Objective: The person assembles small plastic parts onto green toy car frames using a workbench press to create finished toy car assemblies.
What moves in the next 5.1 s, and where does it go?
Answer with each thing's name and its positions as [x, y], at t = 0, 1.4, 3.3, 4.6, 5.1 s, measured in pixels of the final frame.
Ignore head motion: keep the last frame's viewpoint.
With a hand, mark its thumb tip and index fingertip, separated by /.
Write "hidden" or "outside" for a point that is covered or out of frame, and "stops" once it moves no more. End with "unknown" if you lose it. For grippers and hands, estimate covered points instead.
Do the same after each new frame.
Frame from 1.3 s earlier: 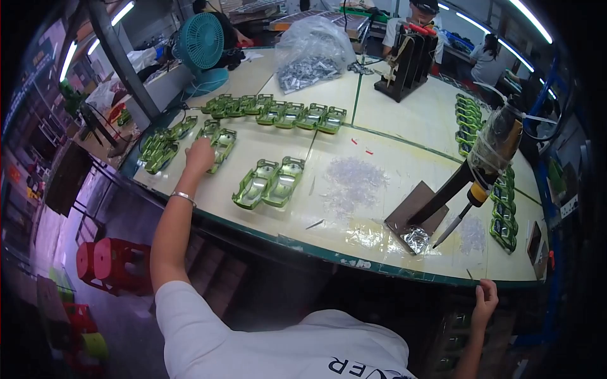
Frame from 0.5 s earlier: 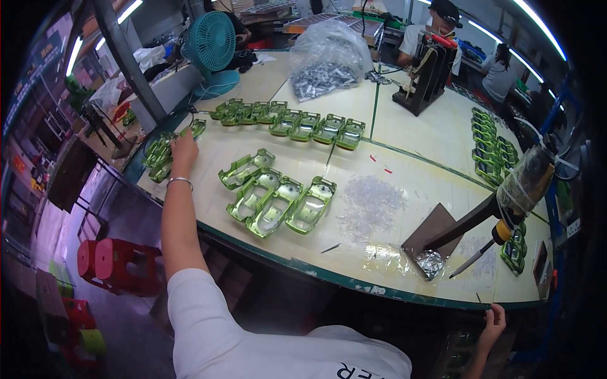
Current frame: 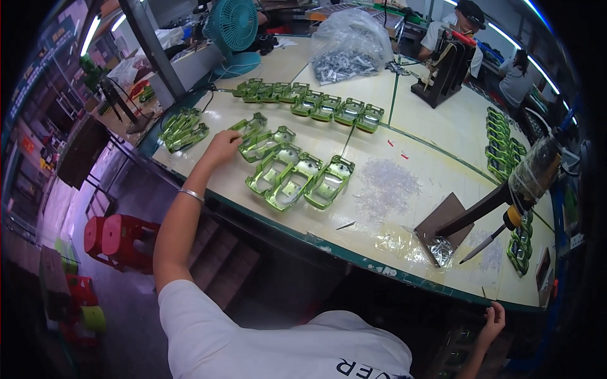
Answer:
green toy car frame: [246, 130] [255, 142] stops
left hand: [237, 140]/[238, 134] [391, 218]/[394, 211] [391, 221]/[390, 218] [389, 217]/[389, 214] [383, 227]/[381, 227]
right hand: [492, 308]/[493, 303] [374, 340]/[375, 312] unknown

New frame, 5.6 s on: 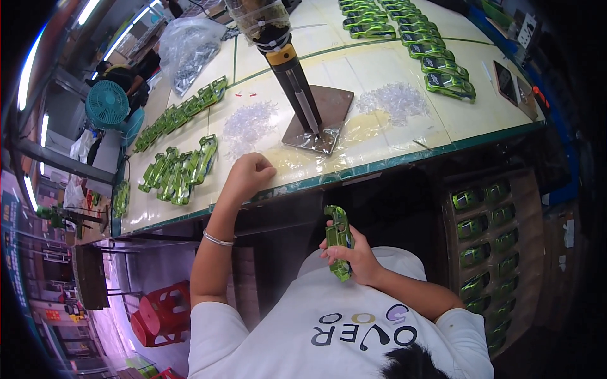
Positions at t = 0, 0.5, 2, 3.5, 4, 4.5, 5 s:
green toy car frame: [339, 242] [348, 221] [337, 214] [345, 238] [349, 235] [352, 216] [350, 222]
small clear plastic part: hidden hidden hidden hidden [405, 116] [365, 188] hidden
left hand: [269, 172]/[268, 172] [282, 183]/[281, 181] [318, 209]/[319, 196] [321, 216]/[332, 208] [327, 214]/[338, 206] [341, 211]/[347, 194] [345, 219]/[350, 199]
right hand: [330, 250]/[328, 225] [338, 246]/[350, 204] [340, 233]/[350, 193] [403, 118]/[401, 111] [410, 117]/[404, 112] [380, 184]/[373, 177] [370, 207]/[364, 198]

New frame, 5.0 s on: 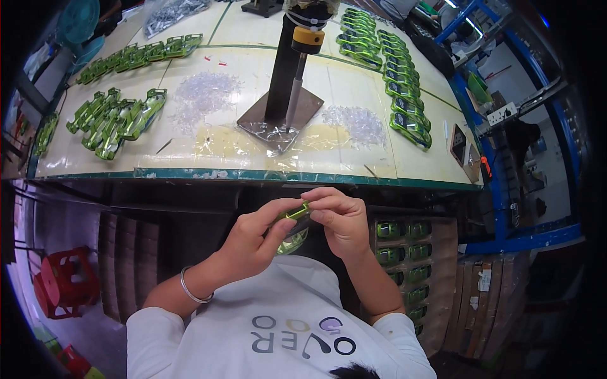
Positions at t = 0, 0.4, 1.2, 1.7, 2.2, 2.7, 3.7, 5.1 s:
green toy car frame: [293, 227] [290, 233] [296, 236] [305, 192] [310, 171] [316, 170] [320, 166] [327, 158]
left hand: [290, 223]/[299, 204] [281, 215]/[290, 204] [289, 254]/[301, 204] [297, 211]/[288, 156] [295, 181]/[290, 135] [302, 176]/[291, 133] [320, 190]/[279, 140] [324, 220]/[272, 138]
right hand: [314, 216]/[312, 206] [288, 243]/[303, 205] [284, 258]/[294, 236] [327, 170]/[289, 164] [335, 147]/[293, 137] [338, 146]/[290, 135] [334, 143]/[299, 150] [337, 133]/[294, 142]

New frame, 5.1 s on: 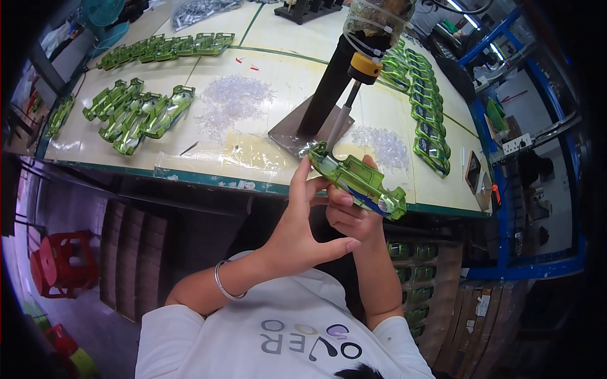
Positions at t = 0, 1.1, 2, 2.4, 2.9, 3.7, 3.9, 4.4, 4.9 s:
green toy car frame: [357, 181] [415, 144] [394, 92] stops
green toy car frame: [171, 111] [171, 111] [169, 105] [175, 94] [226, 186] [292, 247] [295, 257] [300, 282] [283, 289]
left hand: [352, 244]/[308, 156] [316, 239]/[319, 209] [174, 108]/[167, 109] [161, 88]/[168, 91] [209, 194]/[219, 196] [196, 127]/[194, 128] [197, 123]/[197, 121] [195, 118]/[196, 115] [193, 115]/[194, 111]
right hand: [368, 157]/[328, 163] [433, 135]/[417, 123] [321, 357]/[307, 347] outside [276, 270]/[289, 216] [287, 251]/[285, 221] [289, 260]/[286, 229] [294, 285]/[289, 250] [277, 291]/[274, 256]

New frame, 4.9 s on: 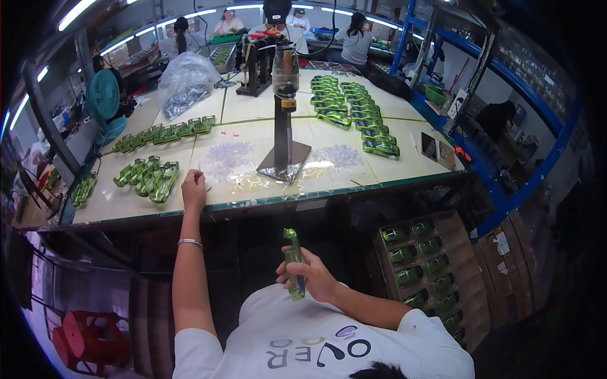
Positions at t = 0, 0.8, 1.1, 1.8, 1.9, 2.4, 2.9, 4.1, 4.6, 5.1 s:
green toy car frame: [294, 264] [298, 226] [292, 198] [292, 200] [293, 202] [295, 218] [299, 223] [293, 226] [303, 205] [304, 205]
small clear plastic part: hidden hidden hidden hidden hidden hidden hidden [351, 163] [317, 195] hidden
left hand: [201, 176]/[201, 174] [208, 187]/[208, 182] [273, 209]/[271, 197] [283, 229]/[281, 206] [285, 230]/[281, 207] [267, 217]/[282, 223] [275, 221]/[289, 229] [270, 224]/[286, 230] [293, 211]/[306, 216] [298, 213]/[308, 216]
right hand: [290, 266]/[283, 251] [292, 247]/[292, 222] [293, 238]/[294, 203] [292, 237]/[293, 201] [291, 238]/[294, 203] [324, 203]/[327, 188] [343, 174]/[344, 174] [355, 165]/[352, 162] [327, 198]/[323, 194] [316, 208]/[312, 202]

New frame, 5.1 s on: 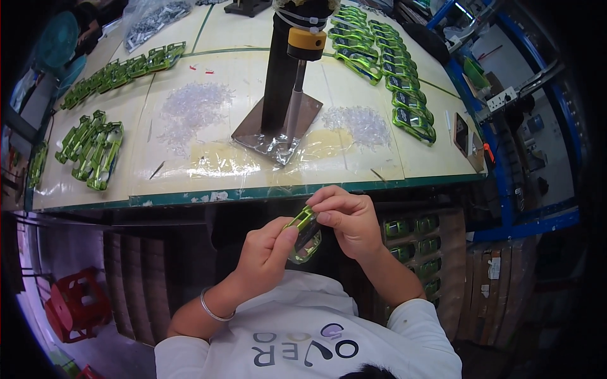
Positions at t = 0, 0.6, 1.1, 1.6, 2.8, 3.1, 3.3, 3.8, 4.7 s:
green toy car frame: [303, 235] [298, 234] [295, 224] [294, 243] [316, 192] [321, 191] [322, 191] [324, 186] [330, 171]
left hand: [291, 229]/[304, 227] [281, 223]/[298, 220] [276, 223]/[297, 218] [295, 262]/[292, 214] [309, 219]/[289, 146] [312, 213]/[290, 150] [317, 207]/[289, 149] [323, 205]/[286, 147] [317, 267]/[270, 155]
right hand: [319, 219]/[314, 210] [294, 254]/[304, 203] [282, 249]/[295, 207] [288, 268]/[289, 248] [342, 157]/[288, 155] [347, 155]/[287, 154] [349, 156]/[292, 155] [344, 150]/[301, 151] [339, 142]/[299, 155]

